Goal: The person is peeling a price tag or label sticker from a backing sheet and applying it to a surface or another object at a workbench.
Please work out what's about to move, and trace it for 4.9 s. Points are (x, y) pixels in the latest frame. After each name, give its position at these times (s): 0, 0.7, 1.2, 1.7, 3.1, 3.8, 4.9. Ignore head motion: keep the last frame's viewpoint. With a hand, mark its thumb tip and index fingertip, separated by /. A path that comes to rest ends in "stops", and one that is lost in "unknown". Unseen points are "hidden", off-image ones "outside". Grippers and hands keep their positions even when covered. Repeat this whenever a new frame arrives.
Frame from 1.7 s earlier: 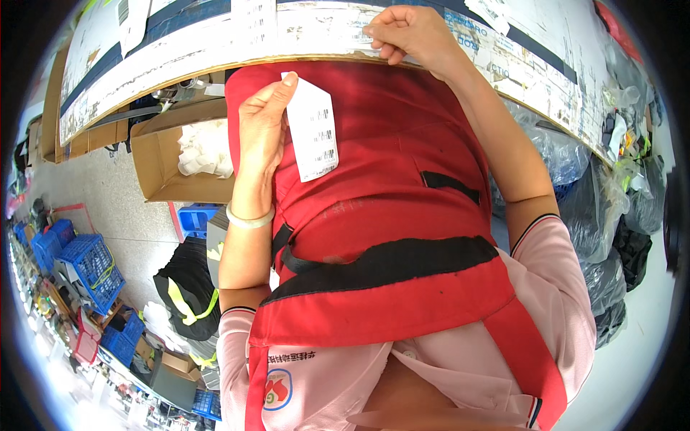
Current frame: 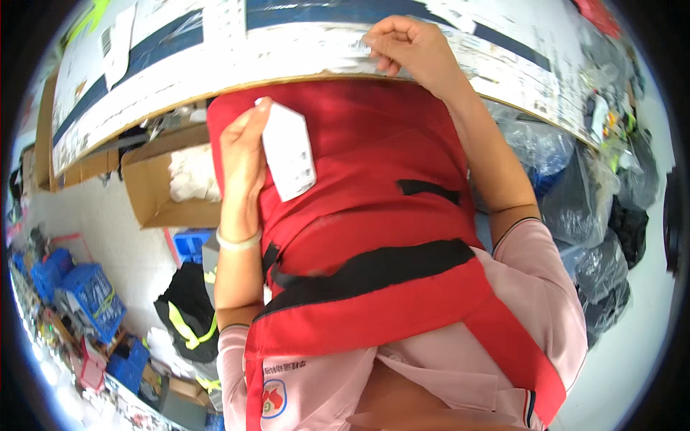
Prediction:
white barcode label backing sheet: (288, 149) (290, 145) (294, 143) (301, 139) (303, 144) (305, 145) (292, 127)
small barcode sticker: hidden hidden (284, 127) (317, 73) hidden (336, 57) hidden
left hand: (266, 106)/(277, 110) (259, 104)/(275, 102) (294, 138)/(295, 118) (280, 110)/(303, 116) (284, 109)/(300, 111) (287, 112)/(300, 112) (297, 130)/(299, 112)
right hand: (367, 42)/(366, 46) (315, 128)/(315, 131) (304, 124)/(308, 127) (336, 72)/(333, 71) unknown

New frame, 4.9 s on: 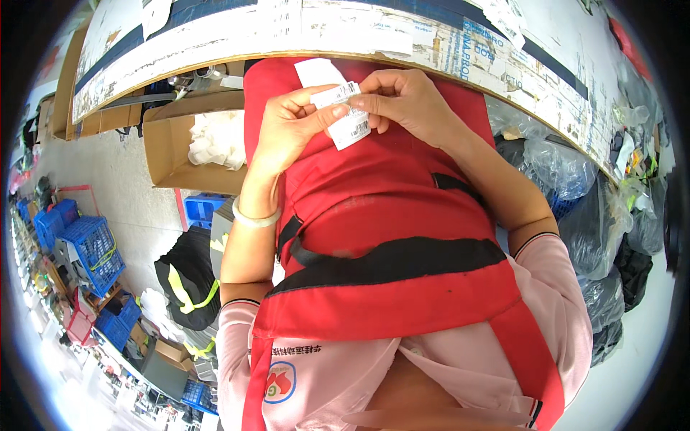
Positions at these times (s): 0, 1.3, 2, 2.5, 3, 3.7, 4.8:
small barcode sticker: (335, 96) (373, 41) (371, 38) (374, 40) (500, 26) hidden hidden
small barcode sticker: hidden hidden hidden hidden hidden (339, 99) (371, 38)
left hand: (340, 108)/(344, 90) (320, 85)/(341, 93) (323, 87)/(342, 92) (327, 88)/(345, 93) (330, 105)/(335, 87) (340, 107)/(343, 92) (307, 84)/(339, 97)
right hand: (356, 107)/(355, 108) (393, 32)/(393, 36) (392, 34)/(392, 37) (393, 35)/(393, 39) (517, 27)/(516, 31) (363, 101)/(361, 106) (390, 32)/(389, 37)

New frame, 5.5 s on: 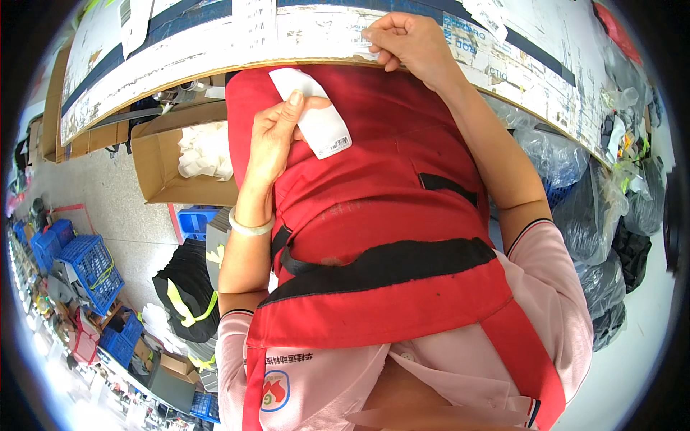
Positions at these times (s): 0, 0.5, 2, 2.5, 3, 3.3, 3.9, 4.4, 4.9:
white barcode label backing sheet: (315, 113) (315, 114) (309, 113) (314, 101) (306, 100) (305, 109) (306, 108) (310, 110) (311, 111)
small barcode sticker: (348, 39) (349, 41) (462, 12) hidden hidden hidden hidden hidden hidden
small barcode sticker: (334, 148) (336, 148) (332, 149) (335, 120) (322, 117) (353, 48) (348, 40) stops
left hand: (295, 94)/(325, 105) (297, 96)/(326, 107) (304, 110)/(313, 98) (318, 106)/(323, 92) (326, 121)/(333, 120) (292, 103)/(322, 113) (299, 104)/(321, 110) (304, 104)/(325, 113) (307, 105)/(326, 112)
right hand: (367, 33)/(367, 37) (367, 33)/(367, 37) (483, 17)/(478, 15) (345, 129)/(349, 133) (345, 108)/(344, 106) (373, 44)/(371, 47) (366, 32)/(368, 36) stops

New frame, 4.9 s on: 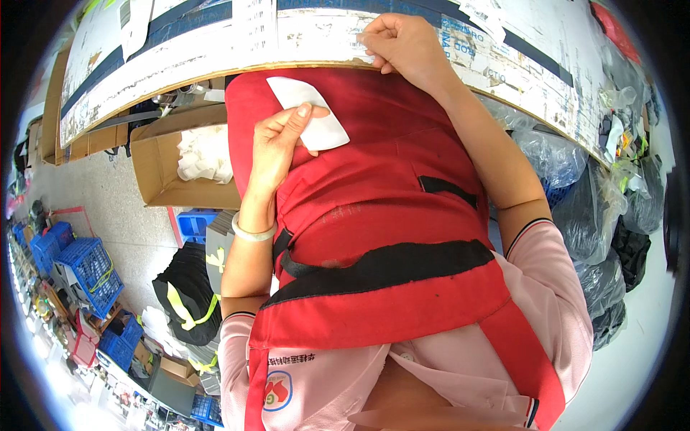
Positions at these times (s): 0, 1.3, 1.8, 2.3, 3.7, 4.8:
small barcode sticker: (345, 46) (349, 91) hidden hidden hidden hidden
left hand: (306, 107)/(326, 115) (315, 125)/(321, 118) (200, 151)/(203, 142) (197, 150)/(194, 145) (325, 70)/(325, 57) (329, 70)/(326, 54)
right hand: (362, 38)/(364, 43) (371, 86)/(368, 86) (432, 31)/(433, 20) (387, 45)/(387, 30) (416, 54)/(410, 38) (410, 50)/(398, 46)

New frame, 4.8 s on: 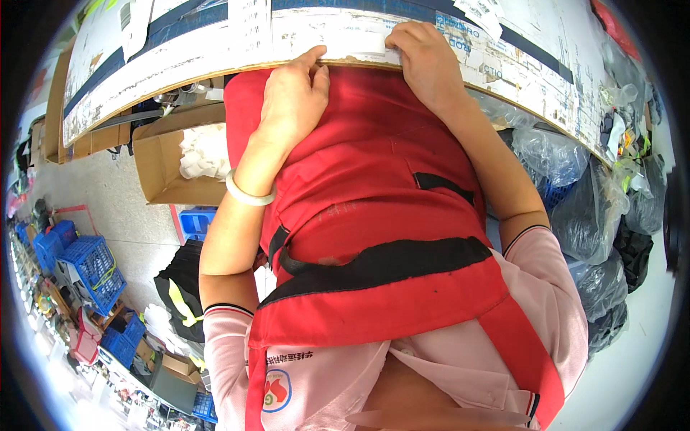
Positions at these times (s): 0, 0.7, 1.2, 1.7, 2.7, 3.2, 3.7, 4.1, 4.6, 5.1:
white barcode label backing sheet: hidden hidden hidden hidden (278, 131) (289, 150) (294, 151) (300, 136) (306, 132) (304, 128)
small barcode sticker: hidden hidden hidden hidden hidden (285, 106) (294, 115) (301, 93) (357, 37) (355, 41)
left hand: (324, 69)/(322, 53) (307, 90)/(310, 78) (267, 108)/(274, 97) (223, 85)/(256, 85) (270, 111)/(279, 104) (294, 110)/(300, 106) (300, 123)/(305, 106) (307, 98)/(307, 93) (301, 101)/(307, 95) (297, 94)/(303, 92)
right hand: (405, 48)/(393, 44) (303, 55)/(295, 32) (260, 57)/(257, 50) (252, 65)/(248, 49) (299, 80)/(298, 81) (311, 99)/(310, 101) (312, 121)/(304, 129) (327, 91)/(323, 98) (380, 33)/(377, 38) (372, 34)/(373, 40)

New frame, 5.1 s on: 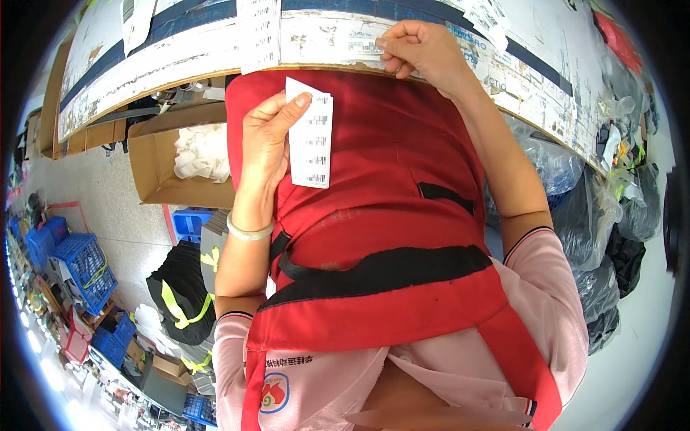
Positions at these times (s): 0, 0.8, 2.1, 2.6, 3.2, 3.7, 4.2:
small barcode sticker: (364, 46) (361, 48) (479, 23) hidden hidden hidden hidden
small barcode sticker: hidden hidden hidden (326, 103) (367, 48) (360, 47) (358, 46)
left hand: (304, 98)/(310, 97) (308, 100)/(313, 98) (310, 101)/(316, 99) (319, 104)/(322, 101) (294, 89)/(309, 97) stops
right hand: (382, 40)/(382, 46) (377, 39)/(380, 48) (486, 35)/(500, 43) (344, 102)/(341, 102) (385, 43)/(382, 45) (375, 41)/(377, 44) (374, 40)/(379, 48)

